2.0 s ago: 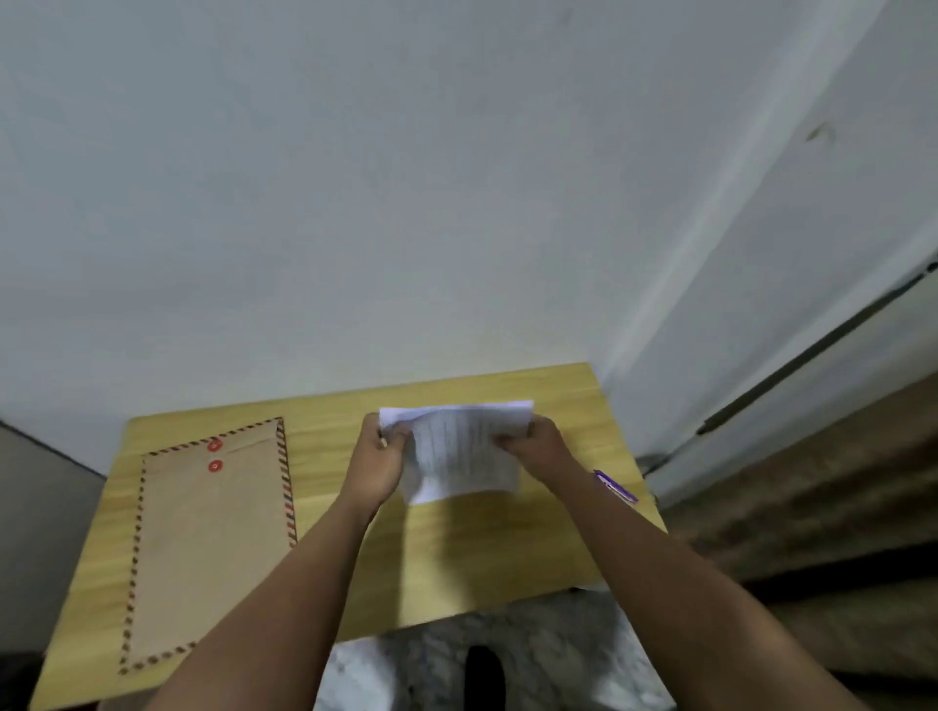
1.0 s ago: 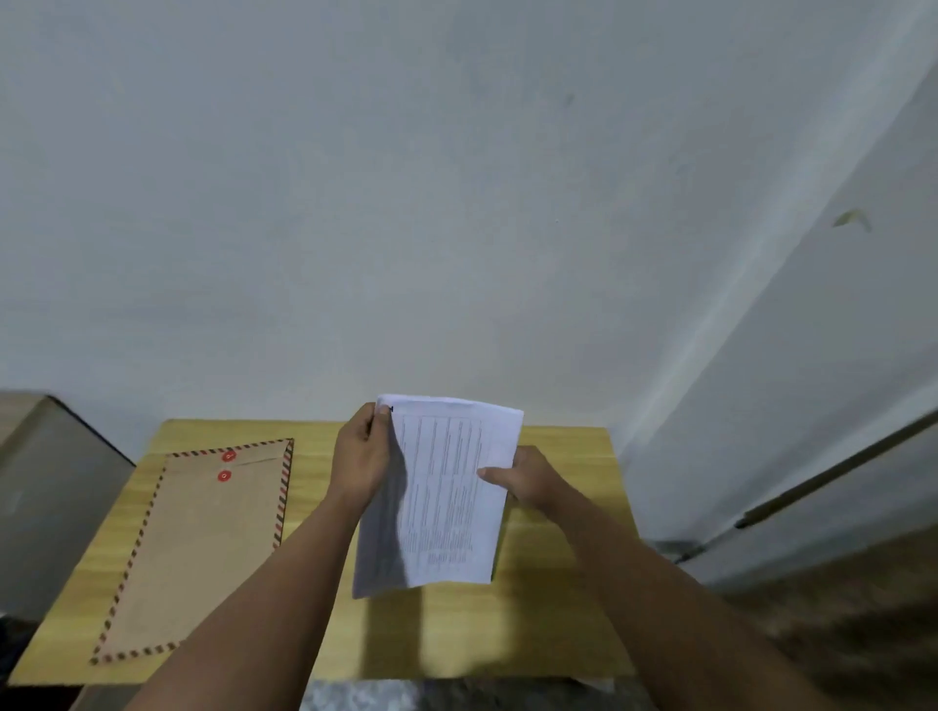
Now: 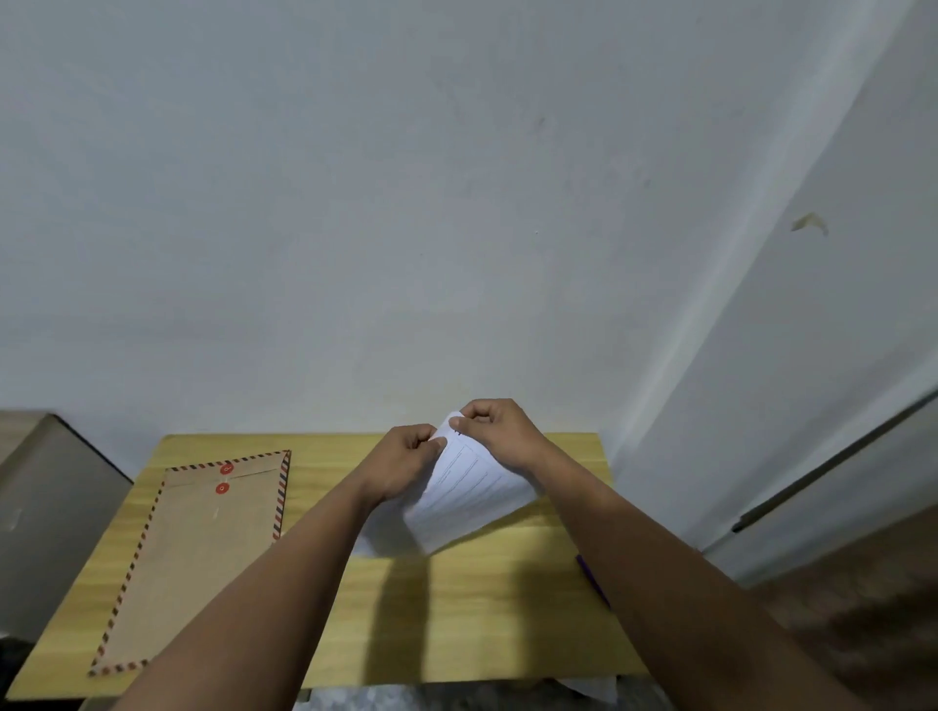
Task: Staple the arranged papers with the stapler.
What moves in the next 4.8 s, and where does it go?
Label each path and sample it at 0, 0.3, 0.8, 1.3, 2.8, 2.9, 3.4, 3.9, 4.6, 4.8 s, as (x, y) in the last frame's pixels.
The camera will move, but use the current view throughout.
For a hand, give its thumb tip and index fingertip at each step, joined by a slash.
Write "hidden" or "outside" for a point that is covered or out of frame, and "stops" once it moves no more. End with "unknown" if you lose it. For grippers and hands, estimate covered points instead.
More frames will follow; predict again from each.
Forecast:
stack of white printed papers: (447, 495) (463, 517) (458, 556) (423, 573) (386, 500) (391, 500) (400, 503) (406, 513) (411, 511) (413, 507)
purple stapler: (591, 578) (591, 578) (591, 578) (555, 560) (482, 442) (482, 439) (482, 447) stops
left hand: (442, 440)/(424, 464) (456, 455)/(450, 471) (448, 486)/(467, 476) (425, 493)/(457, 490) (388, 433)/(418, 425) (392, 432)/(423, 425) (402, 439)/(434, 434) (411, 445)/(449, 442) stops
right hand: (452, 419)/(459, 435) (480, 426)/(486, 451) (573, 526)/(584, 524) (548, 585)/(560, 581) (471, 420)/(466, 437) (471, 408)/(466, 436) (465, 425)/(463, 443) (461, 442)/(464, 454) stops

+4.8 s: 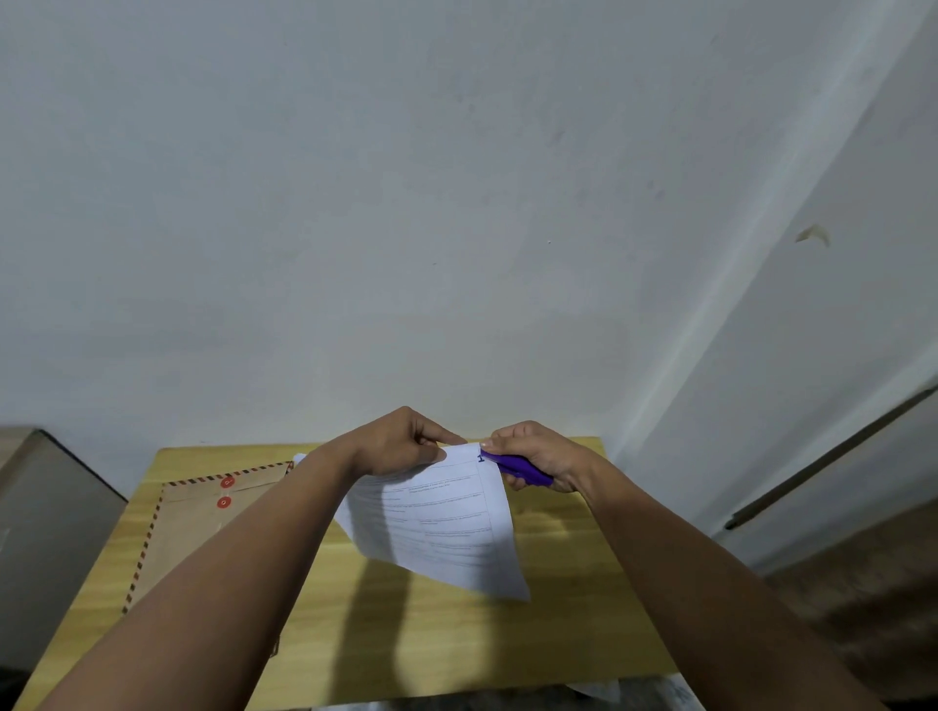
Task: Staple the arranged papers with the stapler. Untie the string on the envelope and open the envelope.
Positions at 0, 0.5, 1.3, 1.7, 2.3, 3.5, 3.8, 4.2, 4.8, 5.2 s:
stack of white printed papers: (431, 519) (425, 555) (437, 572) (418, 564) stops
purple stapler: (517, 466) (569, 545) hidden hidden (509, 549) stops
brown string-tie envelope with striped border: (191, 545) (191, 545) (191, 545) (191, 545) (185, 549) (216, 565) (227, 570) (219, 569) stops
left hand: (436, 454)/(465, 449) (437, 497)/(480, 504) (412, 491)/(414, 464) (251, 523)/(245, 502) (180, 523)/(179, 493) (224, 541)/(227, 506) (224, 541)/(227, 508) (224, 543)/(227, 509) (215, 541)/(222, 506) (216, 540)/(223, 505)
right hand: (479, 449)/(492, 465) (542, 521)/(550, 538) (548, 524)/(553, 503) (430, 489)/(433, 472) (203, 525)/(222, 524) (255, 522)/(262, 517) (261, 522)/(265, 515) (267, 468)/(273, 468) (244, 545)/(240, 541) (301, 486)/(297, 486)

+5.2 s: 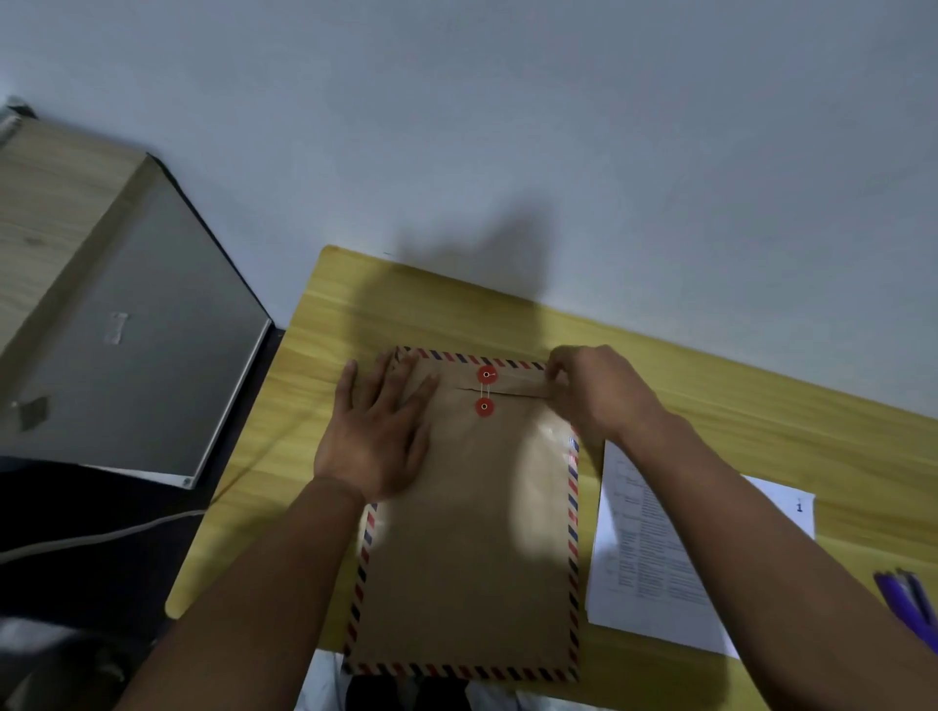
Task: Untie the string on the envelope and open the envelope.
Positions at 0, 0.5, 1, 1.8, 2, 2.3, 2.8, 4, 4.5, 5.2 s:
brown string-tie envelope with striped border: (469, 510) (472, 513) (473, 510) (473, 510) (472, 509) (470, 510) (471, 509) outside outside outside
left hand: (425, 423)/(430, 370) (424, 425)/(431, 373) (425, 422)/(429, 372) (426, 428)/(430, 373) (424, 424)/(430, 372) (426, 425)/(429, 375) (427, 425)/(427, 364) outside/(506, 555) outside outside/(934, 702)
right hand: (560, 384)/(547, 379) (441, 350)/(443, 356) (530, 419)/(521, 388) (440, 438)/(438, 445) (505, 454)/(516, 467) (544, 346)/(536, 348) (504, 398)/(498, 358) outside outside outside

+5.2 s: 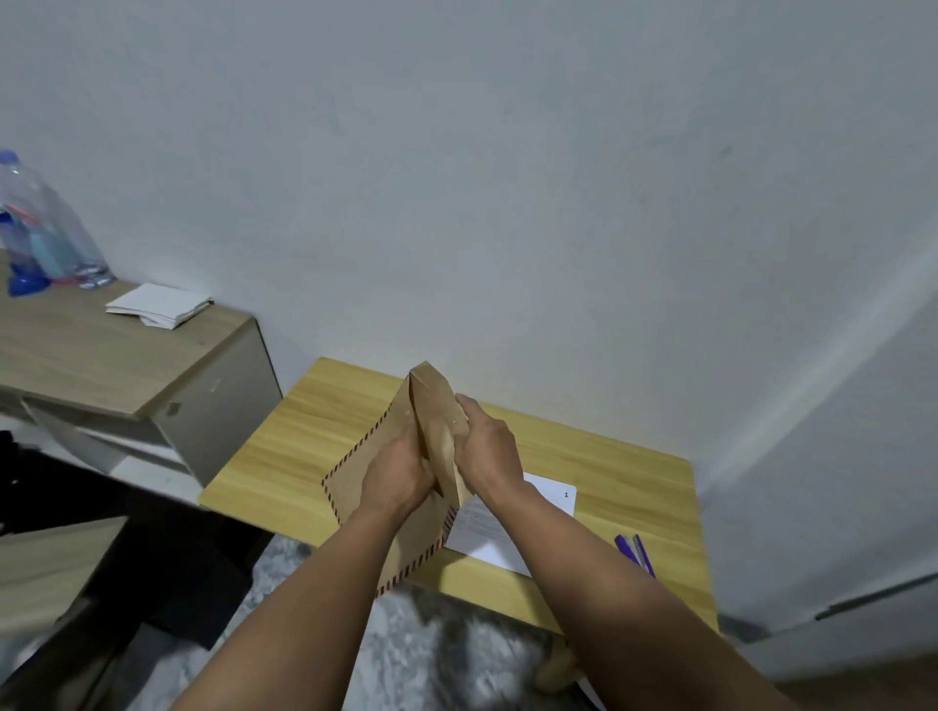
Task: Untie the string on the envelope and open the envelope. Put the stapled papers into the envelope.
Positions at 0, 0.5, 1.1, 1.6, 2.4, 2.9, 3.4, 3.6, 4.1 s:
stack of white printed papers: (506, 523) (506, 523) (506, 523) (506, 523) (495, 516) (497, 514) (518, 432) (534, 353) (482, 316)
brown string-tie envelope with striped border: (399, 476) (368, 457) (339, 420) (326, 411) (358, 434) (353, 440) (363, 444) (368, 440) (380, 443)
left hand: (428, 449)/(417, 408) (387, 458)/(378, 394) (368, 405)/(366, 373) (364, 397)/(368, 374) (385, 413)/(383, 395) (380, 419)/(376, 400) (399, 414)/(394, 393) (404, 410)/(398, 392) (421, 412)/(420, 399)
right hand: (463, 425)/(457, 395) (449, 439)/(439, 418) (413, 401)/(417, 388) (480, 411)/(493, 410) (534, 531)/(579, 519) (535, 529)/(558, 540) (563, 401)/(564, 370) (579, 324)/(568, 283) (538, 272)/(524, 231)

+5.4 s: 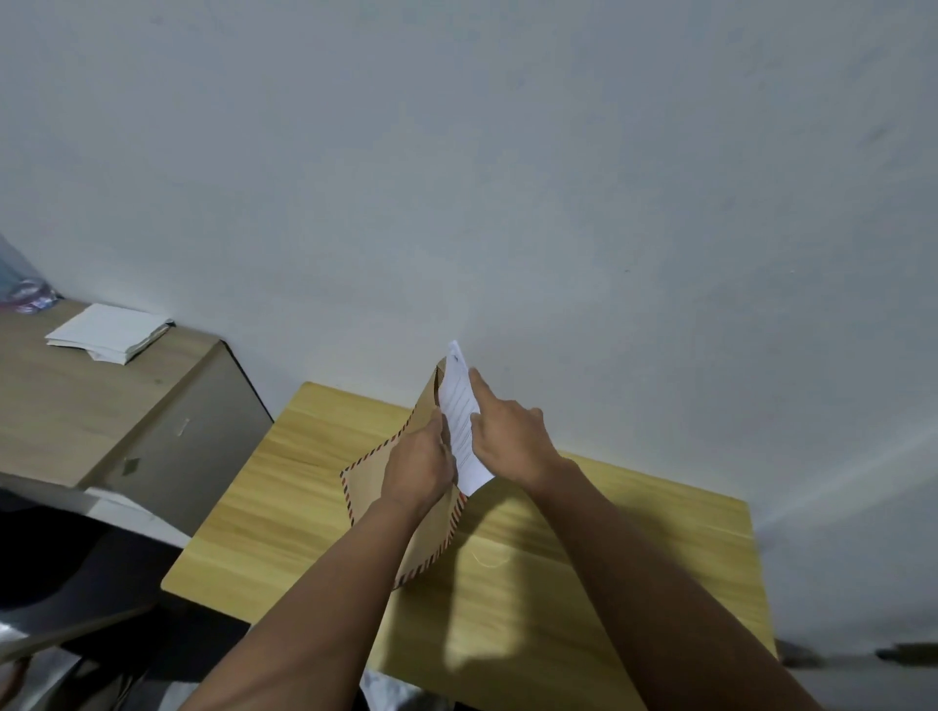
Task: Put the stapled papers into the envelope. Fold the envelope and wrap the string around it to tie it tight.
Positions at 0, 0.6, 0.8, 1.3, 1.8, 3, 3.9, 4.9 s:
brown string-tie envelope with striped border: (406, 484) (421, 472) (432, 467) (443, 469) (481, 511) (440, 575) (436, 552) (440, 560)
left hand: (433, 441)/(439, 429) (453, 434)/(455, 400) (459, 430)/(461, 400) (460, 425)/(464, 395) (439, 417)/(432, 409) (432, 505)/(435, 473) (446, 491)/(447, 452) (442, 486)/(445, 452)
right hand: (480, 417)/(476, 366) (488, 424)/(480, 391) (477, 441)/(456, 423) (496, 445)/(487, 428) (508, 423)/(498, 430) (485, 507)/(485, 491) (446, 505)/(458, 523) (463, 523)/(462, 496)

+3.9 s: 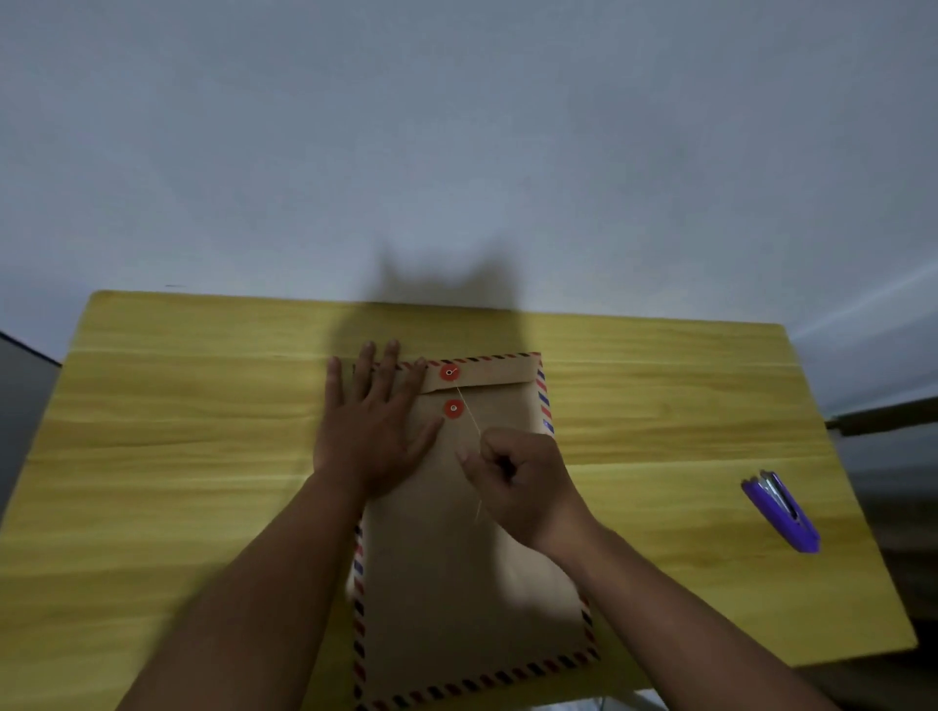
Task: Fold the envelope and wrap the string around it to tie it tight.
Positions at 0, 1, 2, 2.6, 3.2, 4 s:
left hand: (437, 416)/(417, 356) (428, 410)/(413, 356) (432, 408)/(417, 355) (431, 409)/(417, 354) (408, 409)/(401, 355) (410, 410)/(411, 362)
right hand: (466, 449)/(504, 476) (474, 452)/(466, 417) (498, 407)/(499, 415) (492, 441)/(500, 448) (445, 400)/(443, 405) (454, 353)/(455, 353)

